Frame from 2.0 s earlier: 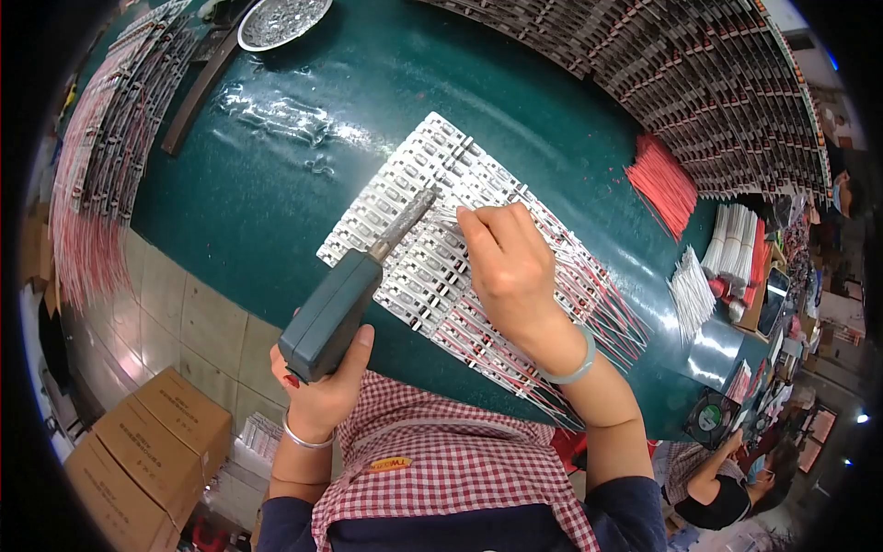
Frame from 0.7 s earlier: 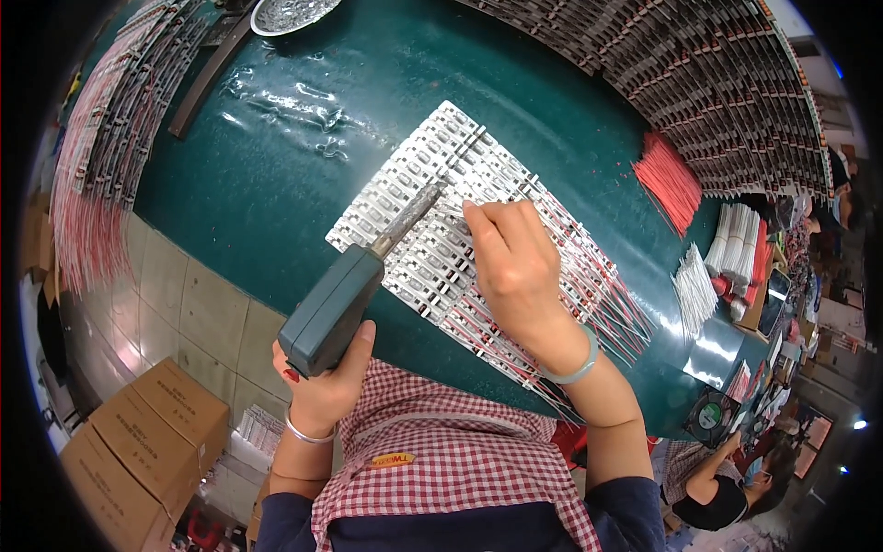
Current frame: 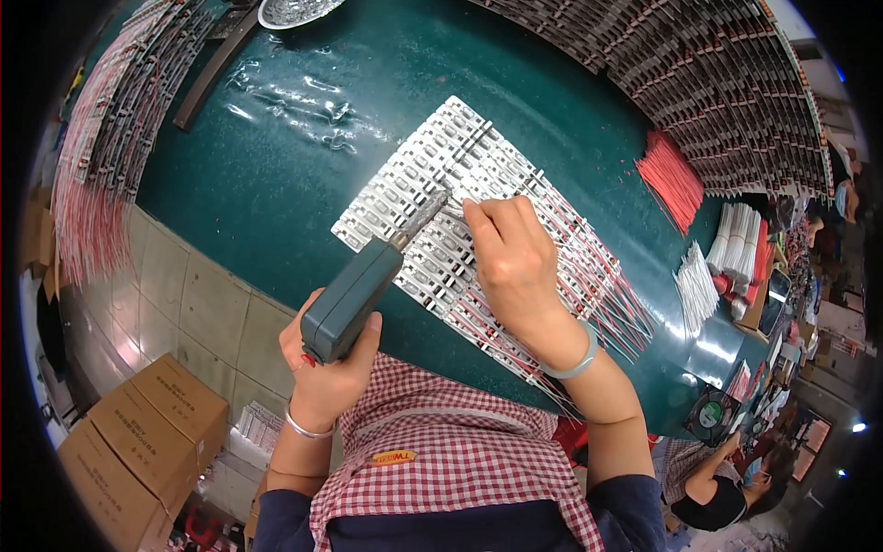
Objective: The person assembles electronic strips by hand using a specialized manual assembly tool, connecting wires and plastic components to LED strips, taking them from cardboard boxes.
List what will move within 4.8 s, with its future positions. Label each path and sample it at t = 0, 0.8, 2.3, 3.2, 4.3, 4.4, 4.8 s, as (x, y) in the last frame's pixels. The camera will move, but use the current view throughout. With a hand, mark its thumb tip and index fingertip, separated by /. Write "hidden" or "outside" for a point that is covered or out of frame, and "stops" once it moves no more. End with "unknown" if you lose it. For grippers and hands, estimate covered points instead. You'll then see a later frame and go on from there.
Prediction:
dark green soldering gun: (363, 283) (364, 283) (355, 295) (342, 303) (341, 310) (344, 308) (351, 303)
bunch of white wires: (457, 207) (454, 209) (446, 219) (441, 225) stops
left hand: (373, 316)/(360, 300) (374, 316)/(361, 299) (366, 326)/(352, 309) (358, 334)/(344, 322) (354, 338)/(339, 322) (357, 338)/(341, 321) (359, 335)/(348, 323)
right hand: (484, 227)/(472, 205) (483, 231)/(470, 207) (471, 243)/(463, 217) (467, 251)/(458, 224) stops

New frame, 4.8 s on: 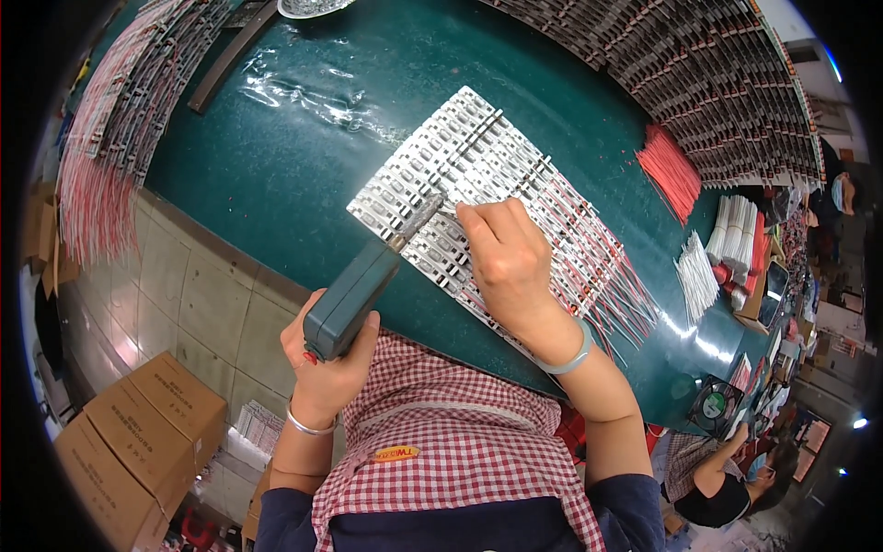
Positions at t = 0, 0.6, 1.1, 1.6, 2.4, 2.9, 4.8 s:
dark green soldering gun: (363, 283) (351, 288) (347, 295) (352, 297) (338, 302) (339, 305) (334, 311)
bunch of white wires: (450, 211) (449, 209) (444, 217) (445, 218) (444, 220) (436, 226) (435, 227)
left hand: (370, 315)/(359, 302) (367, 319)/(351, 306) (361, 324)/(350, 313) (362, 325)/(349, 312) (355, 329)/(343, 313) (354, 333)/(341, 318) (353, 341)/(339, 325)
right hand: (474, 233)/(467, 208) (473, 235)/(467, 210) (468, 242)/(461, 217) (468, 241)/(461, 218) (469, 245)/(460, 217) (462, 250)/(450, 225) (457, 250)/(450, 228)

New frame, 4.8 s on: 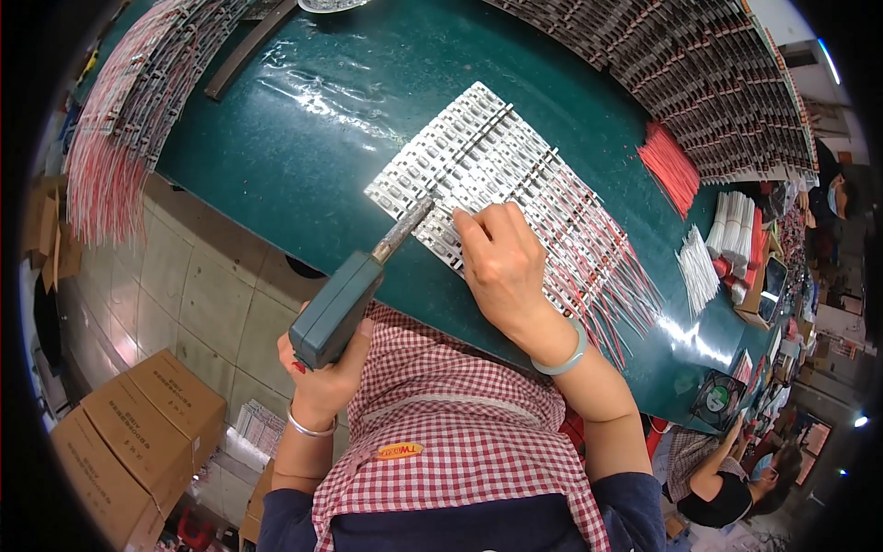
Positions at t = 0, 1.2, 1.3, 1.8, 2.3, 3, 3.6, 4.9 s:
dark green soldering gun: (348, 294) (352, 300) (344, 302) (335, 309) (339, 313) (329, 312) (305, 297) (311, 308)
bunch of white wires: (448, 214) (443, 225) (442, 225) (441, 226) (433, 234) (437, 234) hidden hidden
left hand: (366, 325)/(352, 309) (363, 329)/(349, 314) (361, 329)/(347, 314) (354, 336)/(340, 323) (352, 340)/(338, 329) (349, 343)/(334, 323) (335, 324)/(313, 297) (343, 338)/(318, 310)
right hand: (469, 236)/(463, 215) (462, 246)/(455, 228) (462, 247)/(455, 229) (461, 248)/(454, 229) (456, 255)/(448, 239) (455, 247)/(451, 239) (664, 196)/(667, 192) (491, 246)/(488, 235)

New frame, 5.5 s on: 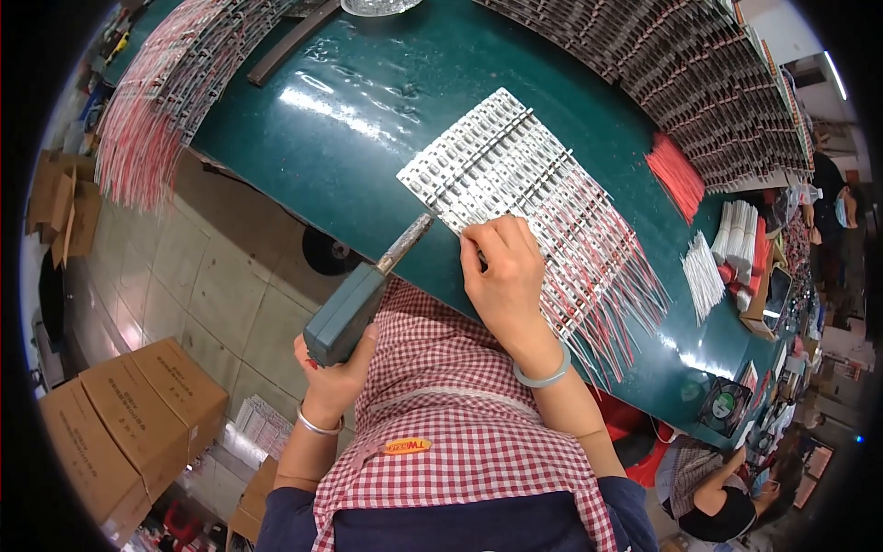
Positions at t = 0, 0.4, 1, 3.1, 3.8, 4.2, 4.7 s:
dark green soldering gun: (356, 299) (365, 300) (351, 303) (345, 302) (309, 259) (320, 248) (334, 233)
few white wires: (458, 232) (458, 233) (458, 229) hidden (628, 250) (688, 277) hidden
left hand: (373, 327)/(362, 313) (375, 327)/(365, 315) (370, 330)/(357, 314) (365, 330)/(353, 314) (337, 288)/(316, 260) unknown

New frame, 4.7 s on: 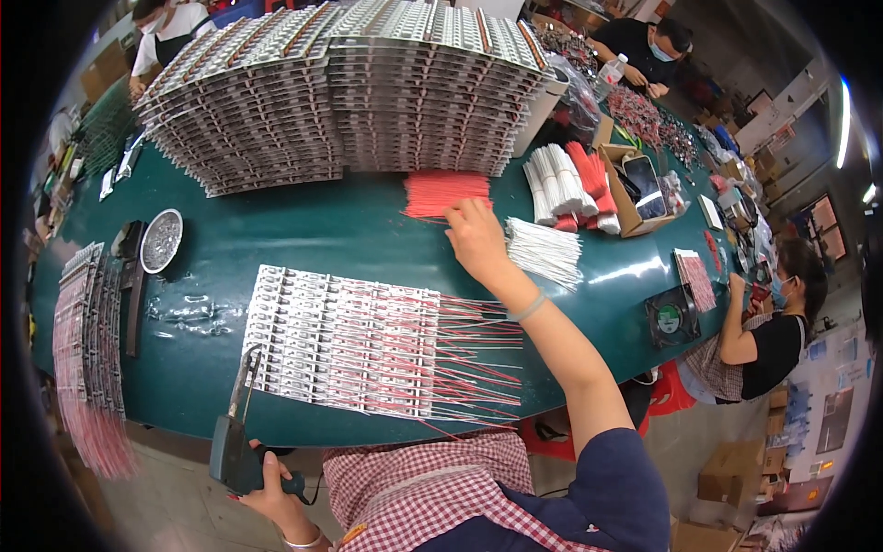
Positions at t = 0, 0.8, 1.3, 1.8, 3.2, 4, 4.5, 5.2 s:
dark green soldering gun: (233, 442) (219, 425) (217, 422) (223, 396) (271, 344) (269, 347) (274, 344) (257, 358)
bunch of red wires: hidden (438, 200) (405, 208) hidden (346, 277) stops
left hand: (265, 454)/(245, 441) (249, 435)/(235, 425) (254, 437)/(223, 419) (256, 411)/(233, 393) (285, 366)/(276, 359) (285, 370)/(273, 360) (288, 368)/(276, 360) (280, 377)/(269, 371)
right hand: (449, 230)/(447, 216) (433, 211)/(430, 205) (414, 224)/(411, 222) (409, 243)/(407, 242) (332, 288)/(313, 276) stops

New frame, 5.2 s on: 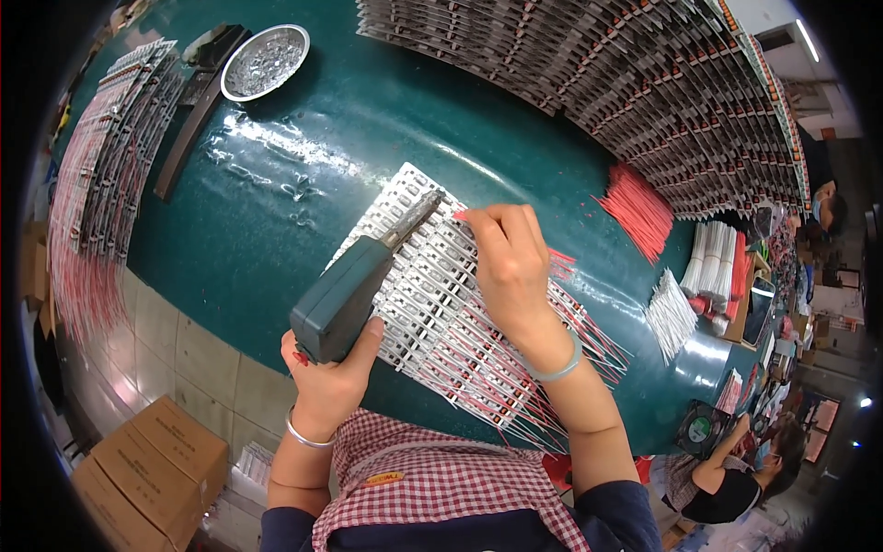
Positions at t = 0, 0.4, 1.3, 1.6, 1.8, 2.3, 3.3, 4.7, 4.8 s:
dark green soldering gun: (353, 283) (371, 287) (353, 295) (351, 299) (353, 301) (364, 301) (364, 299) (341, 310) (345, 311)
bunch of red wires: (513, 239) (505, 243) (504, 243) (509, 243) (503, 249) (498, 255) (498, 254) (491, 267) (491, 267)
left hand: (378, 324)/(364, 307) (382, 324)/(372, 308) (374, 329)/(360, 315) (371, 334)/(357, 318) (371, 335)/(357, 320) (372, 336)/(362, 318) (375, 334)/(364, 322) (361, 350)/(344, 327) (365, 351)/(351, 332)
right hand: (482, 237)/(475, 213) (471, 235)/(466, 220) (472, 238)/(464, 220) (476, 238)/(469, 219) (473, 249)/(466, 226) (469, 247)/(457, 229) (468, 247)/(456, 227) (461, 261)/(452, 240) (461, 261)/(451, 239)

